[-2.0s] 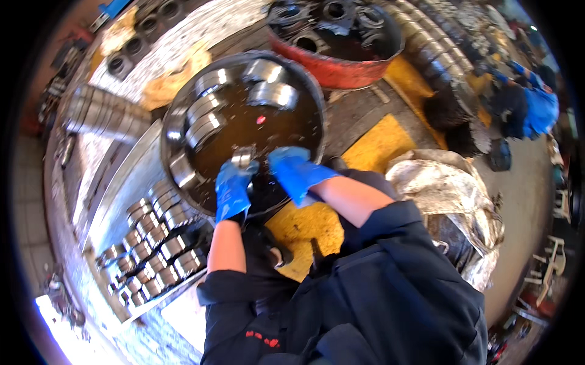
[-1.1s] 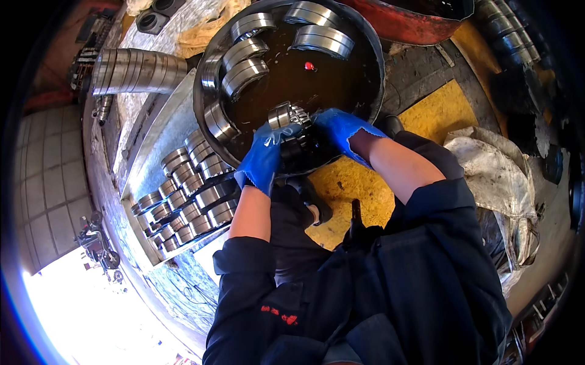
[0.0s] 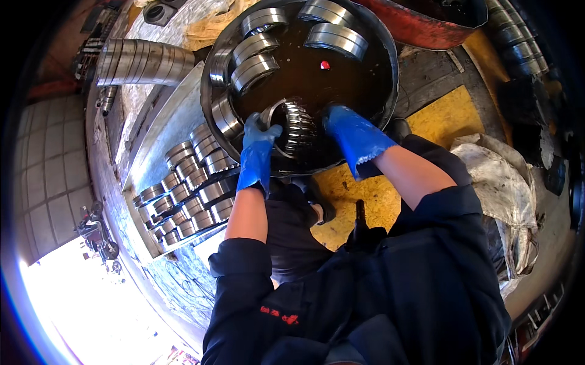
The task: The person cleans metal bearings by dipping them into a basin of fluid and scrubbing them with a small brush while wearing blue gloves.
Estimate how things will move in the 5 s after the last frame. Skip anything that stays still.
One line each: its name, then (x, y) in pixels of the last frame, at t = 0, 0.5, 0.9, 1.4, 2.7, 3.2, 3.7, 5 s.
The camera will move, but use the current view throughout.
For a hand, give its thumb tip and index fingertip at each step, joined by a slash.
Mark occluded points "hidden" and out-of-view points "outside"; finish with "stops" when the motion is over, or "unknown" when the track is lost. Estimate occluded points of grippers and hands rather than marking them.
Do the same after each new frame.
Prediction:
small brush with red-tipped handle: (324, 66) (324, 66) (324, 66) (324, 66) (308, 143) (315, 88) (323, 81) (318, 85)
left hand: (276, 131)/(251, 118) (268, 130)/(247, 121) (272, 123)/(252, 120) (270, 120)/(253, 118) (266, 116)/(247, 118) (267, 121)/(251, 113) (268, 132)/(251, 114) (266, 111)/(258, 115)
right hand: (320, 122)/(321, 117) (306, 143)/(308, 134) (315, 110)/(322, 98) (317, 87)/(328, 81) (301, 140)/(290, 133) (298, 98)/(297, 92) (308, 95)/(314, 93) (303, 96)/(315, 95)

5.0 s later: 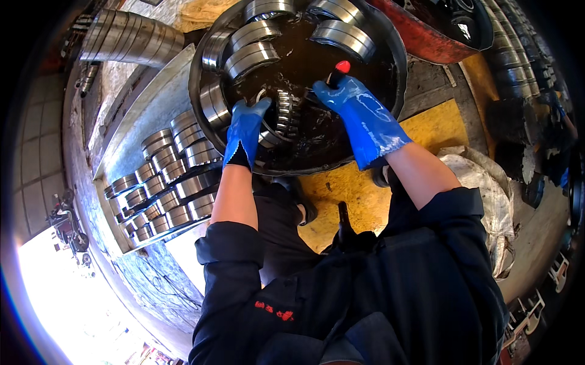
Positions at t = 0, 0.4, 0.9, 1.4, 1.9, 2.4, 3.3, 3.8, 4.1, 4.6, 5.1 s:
steel roller bearing: (278, 117) (287, 112) (280, 111) (285, 116) (288, 122) (277, 129) (285, 119) (267, 125) (262, 133) (261, 128) (270, 124)
small brush with red-tipped handle: (331, 80) (331, 97) (334, 100) (326, 81) (330, 73) (330, 72) (309, 74) (323, 77) (283, 81) (288, 85) (299, 87)
left hand: (267, 99)/(255, 102) (263, 96)/(255, 100) (250, 113)/(260, 93) (277, 101)/(255, 96) (288, 131)/(281, 113) (263, 129)/(258, 110) (303, 133)/(281, 128) (262, 134)/(249, 122) (253, 136)/(248, 123) (253, 133)/(250, 123) (251, 133)/(262, 120)
right hand: (312, 88)/(323, 90) (312, 101)/(323, 105) (318, 105)/(324, 107) (311, 83)/(313, 86) (317, 76)/(321, 80) (321, 73)/(325, 79) (296, 84)/(300, 85) (311, 82)/(318, 78) (276, 87)/(277, 90) (279, 93)/(283, 95) (287, 95)/(297, 97)

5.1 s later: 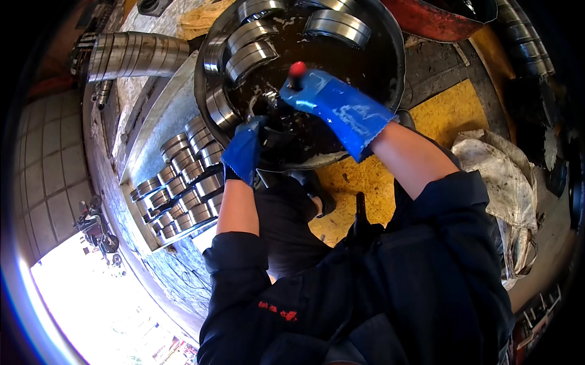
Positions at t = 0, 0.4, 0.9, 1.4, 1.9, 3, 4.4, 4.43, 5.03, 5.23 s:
steel roller bearing: (272, 123) (270, 118) (272, 114) (270, 116) (275, 122) (273, 120) (290, 114) (286, 117) (282, 117) (276, 120)
small brush with red-tipped handle: (292, 84) (295, 86) (313, 89) (312, 87) (307, 74) (299, 69) (327, 71) (324, 69) (312, 84) (324, 82)
left hand: (254, 133)/(265, 120) (248, 134)/(259, 112) (249, 130)/(258, 107) (249, 132)/(259, 111) (267, 125)/(256, 112) (265, 116)/(260, 117) (264, 115)/(268, 114) (263, 115)/(268, 114) (270, 114)/(273, 113) (263, 117)/(260, 115)
right hand: (281, 94)/(294, 94) (288, 88)/(298, 89) (299, 95)/(308, 98) (298, 96)/(304, 94) (291, 80)/(297, 82) (267, 103)/(268, 101) (325, 94)/(329, 84) (321, 89)/(327, 81) (289, 100)/(297, 97) (303, 90)/(312, 87)

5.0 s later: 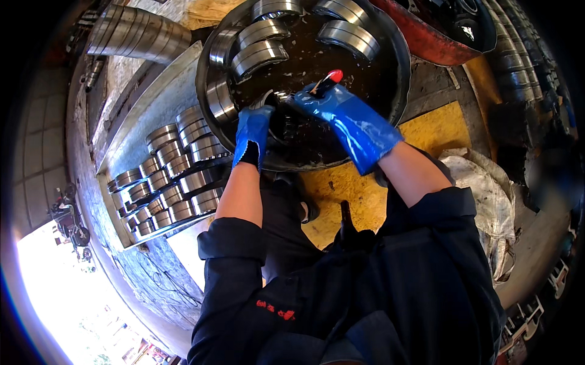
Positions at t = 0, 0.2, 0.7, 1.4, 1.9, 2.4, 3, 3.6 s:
steel roller bearing: (281, 118) (274, 120) (273, 120) (283, 115) (294, 124) (277, 114) (279, 118) (283, 125)
small brush with red-tipped handle: (318, 89) (327, 89) (313, 95) (338, 94) (343, 78) (336, 83) (329, 85) (321, 77)
left hand: (269, 114)/(271, 113) (263, 115)/(258, 114) (265, 111)/(260, 108) (280, 106)/(271, 102) (286, 115)/(301, 101) (268, 123)/(258, 103) (290, 127)/(260, 111) (263, 127)/(258, 115)
right hand: (296, 101)/(302, 99) (308, 94)/(316, 92) (300, 99)/(303, 101) (328, 100)/(334, 100) (335, 76)/(342, 77) (329, 84)/(336, 86) (327, 86)/(335, 86) (305, 84)/(306, 87)

